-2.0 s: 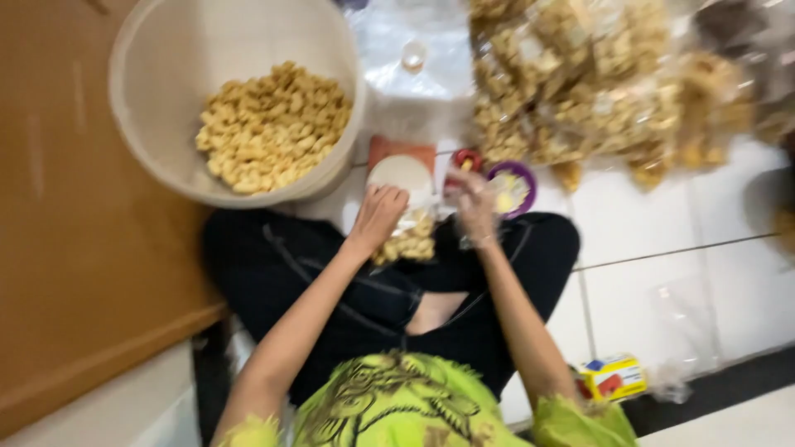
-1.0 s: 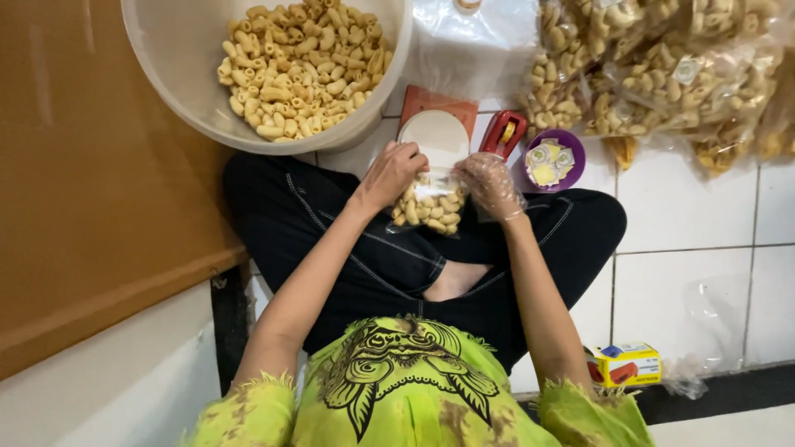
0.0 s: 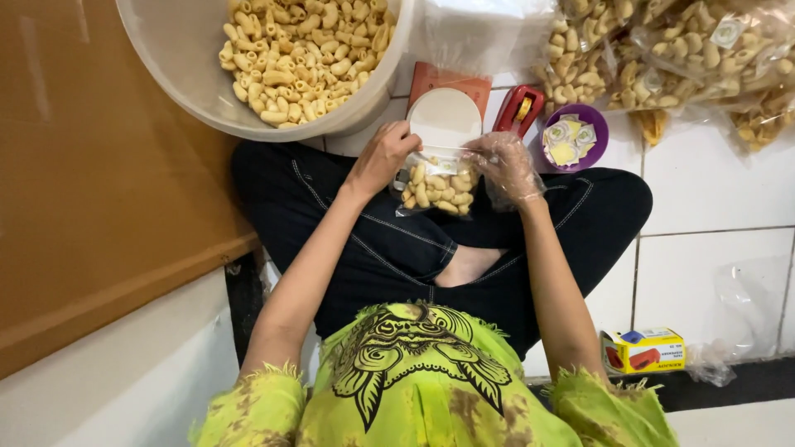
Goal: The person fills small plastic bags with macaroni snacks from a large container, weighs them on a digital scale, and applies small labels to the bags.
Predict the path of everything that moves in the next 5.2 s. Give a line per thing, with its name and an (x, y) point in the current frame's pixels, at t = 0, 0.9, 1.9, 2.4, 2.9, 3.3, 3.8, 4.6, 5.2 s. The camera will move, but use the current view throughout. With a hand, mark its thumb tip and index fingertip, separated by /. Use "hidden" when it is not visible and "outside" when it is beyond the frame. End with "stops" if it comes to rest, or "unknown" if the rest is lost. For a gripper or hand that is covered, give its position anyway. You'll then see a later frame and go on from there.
small clear bag of macaroni snacks: (439, 184) (523, 212) (530, 219) (529, 224) (528, 226) (529, 223) (531, 224) (445, 206) (448, 203)
left hand: (421, 146)/(411, 152) (512, 126)/(505, 130) (511, 123)/(507, 131) (514, 135)/(510, 142) (518, 140)/(517, 147) (514, 138)/(510, 145) (509, 144)/(505, 150) (432, 173)/(449, 169) (436, 183)/(445, 161)
right hand: (466, 157)/(466, 147) (566, 226)/(564, 220) (568, 231)/(564, 218) (568, 234)/(562, 222) (566, 233)/(560, 223) (566, 234)/(560, 224) (566, 233)/(562, 223) (459, 184)/(461, 179) (461, 175)/(463, 173)

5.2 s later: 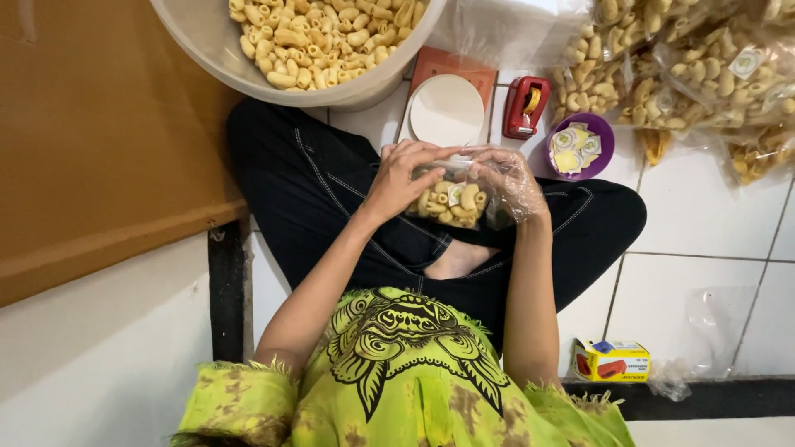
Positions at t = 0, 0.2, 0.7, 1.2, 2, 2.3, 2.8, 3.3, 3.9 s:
small clear bag of macaroni snacks: (451, 196) (449, 188) (444, 183) (446, 182) (444, 175) (453, 181) stops
left hand: (441, 174)/(455, 153) (445, 167)/(461, 135) (455, 161)/(463, 100) (462, 164)/(469, 102) (426, 154)/(407, 111) (458, 161)/(460, 153) (457, 150)/(462, 145) (459, 147)/(461, 143) (460, 147)/(442, 136)
right hand: (468, 169)/(470, 168) (472, 167)/(474, 162) (474, 159)/(473, 152) (469, 159)/(468, 149) (474, 152)/(479, 145) stops

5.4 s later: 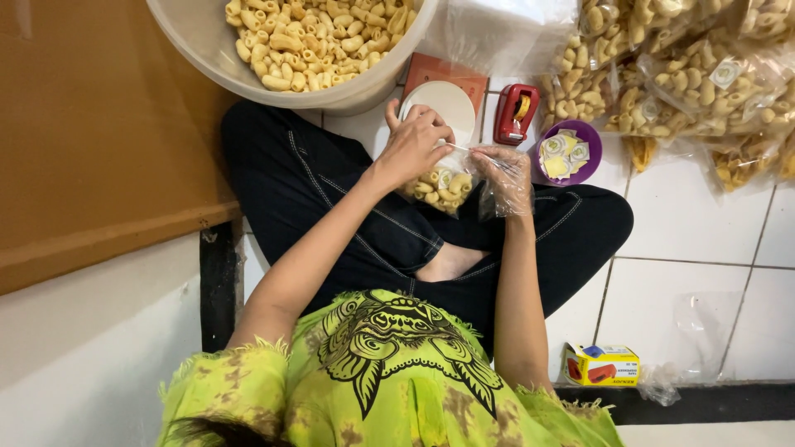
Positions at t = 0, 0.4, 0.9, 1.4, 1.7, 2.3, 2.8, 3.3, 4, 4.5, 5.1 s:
small clear bag of macaroni snacks: (442, 183) (439, 183) (438, 183) (436, 186) (434, 187) (430, 187) (426, 186) (430, 184) (431, 187) (429, 188) (425, 183)
left hand: (452, 149)/(448, 145) (452, 154)/(447, 144) (448, 156)/(447, 149) (454, 152)/(445, 151) (452, 151)/(445, 150) (446, 157)/(441, 150) (423, 150)/(415, 146) (401, 142)/(395, 143) (441, 151)/(436, 151) (439, 153)/(434, 152) (412, 147)/(402, 147)
right hand: (468, 152)/(473, 145) (468, 151)/(475, 145) (465, 151)/(470, 144) (465, 150)/(471, 143) (461, 154)/(466, 146) (449, 159)/(448, 150) (447, 159)/(449, 154) (450, 157)/(453, 150) (453, 153)/(454, 145) (446, 156)/(448, 151) (448, 153)/(448, 152)

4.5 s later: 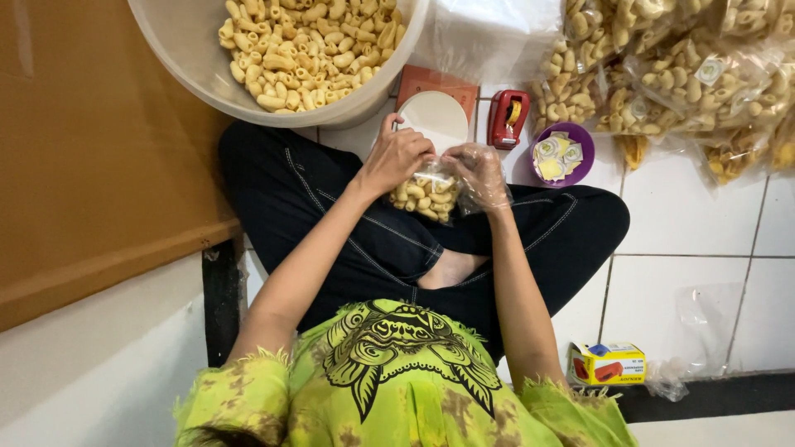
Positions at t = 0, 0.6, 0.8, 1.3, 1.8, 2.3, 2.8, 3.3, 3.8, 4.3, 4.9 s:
small clear bag of macaroni snacks: (425, 192) (420, 188) (421, 186) (427, 191) (426, 191) (423, 190) (422, 187) (426, 190) (423, 190) (424, 189) (507, 157)
left hand: (433, 158)/(428, 157) (406, 153)/(396, 153) (390, 151)/(382, 149) (443, 159)/(439, 157) (438, 156)/(436, 154) (434, 160)/(428, 160) (427, 159)/(421, 158) (432, 159)/(430, 158) (426, 157)/(423, 156) (421, 158)/(417, 157) (407, 155)/(405, 155)
right hand: (440, 160)/(441, 155) (442, 157)/(442, 156) (442, 157)/(442, 156) (445, 157)/(445, 154) (445, 158)/(446, 149) (448, 162)/(450, 160) (476, 144)/(473, 135) (438, 163)/(436, 157) (434, 163)/(435, 155) (436, 162)/(436, 157) (537, 155)/(536, 146)

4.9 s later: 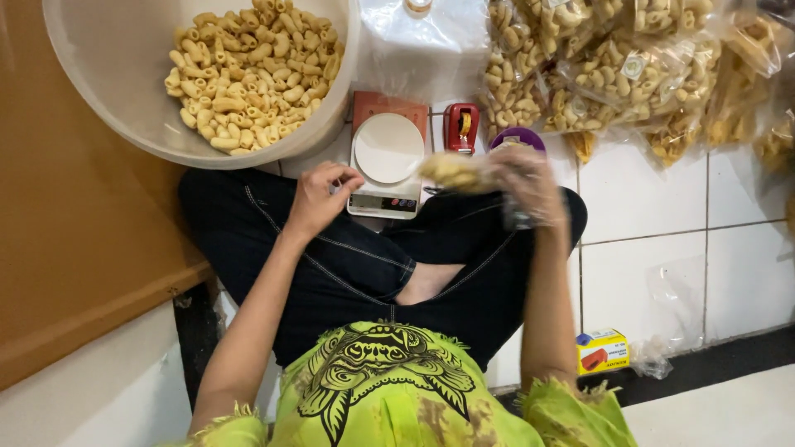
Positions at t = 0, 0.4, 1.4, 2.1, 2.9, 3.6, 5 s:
small clear bag of macaroni snacks: (457, 171) (654, 165) (590, 172) stops
empty clear plastic bag: hidden hidden hidden hidden outside outside (365, 206)
left hand: (364, 180)/(362, 180) (402, 190)/(403, 195) (491, 194)/(490, 192) (459, 175)/(459, 170) (388, 133)/(395, 114) (436, 71)/(431, 35) (338, 195)/(353, 195)
right hand: (488, 165)/(486, 157) (705, 160)/(699, 147) (602, 137)/(610, 127) (634, 114)/(651, 98) outside outside (406, 198)/(403, 171)

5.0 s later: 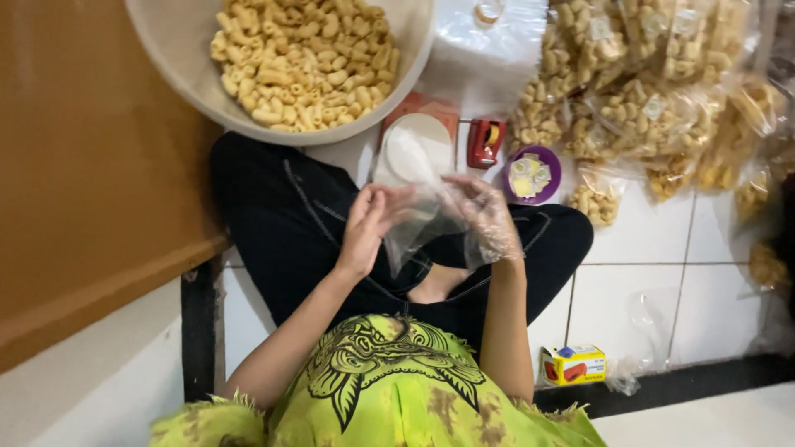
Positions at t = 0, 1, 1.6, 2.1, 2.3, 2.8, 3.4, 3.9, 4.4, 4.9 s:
empty clear plastic bag: (416, 205) (408, 194) (417, 205) (411, 196) (403, 210) (408, 197) (408, 196) (385, 188) (374, 185) (368, 181)
left hand: (379, 189)/(391, 191) (377, 195)/(345, 166) (399, 218)/(402, 191) (399, 200)/(406, 175) (399, 202)/(402, 182) (441, 243)/(431, 245) (392, 193)/(365, 154) (382, 158)/(382, 141) (335, 146)/(361, 148) (329, 145)/(371, 140)
right hand: (444, 201)/(442, 174) (441, 185)/(451, 190) (433, 190)/(454, 204) (421, 220)/(402, 203) (399, 214)/(395, 198) (416, 177)/(398, 158) (436, 169)/(385, 153) (366, 194)/(371, 181) (400, 243)/(393, 210) (402, 159)/(398, 151)

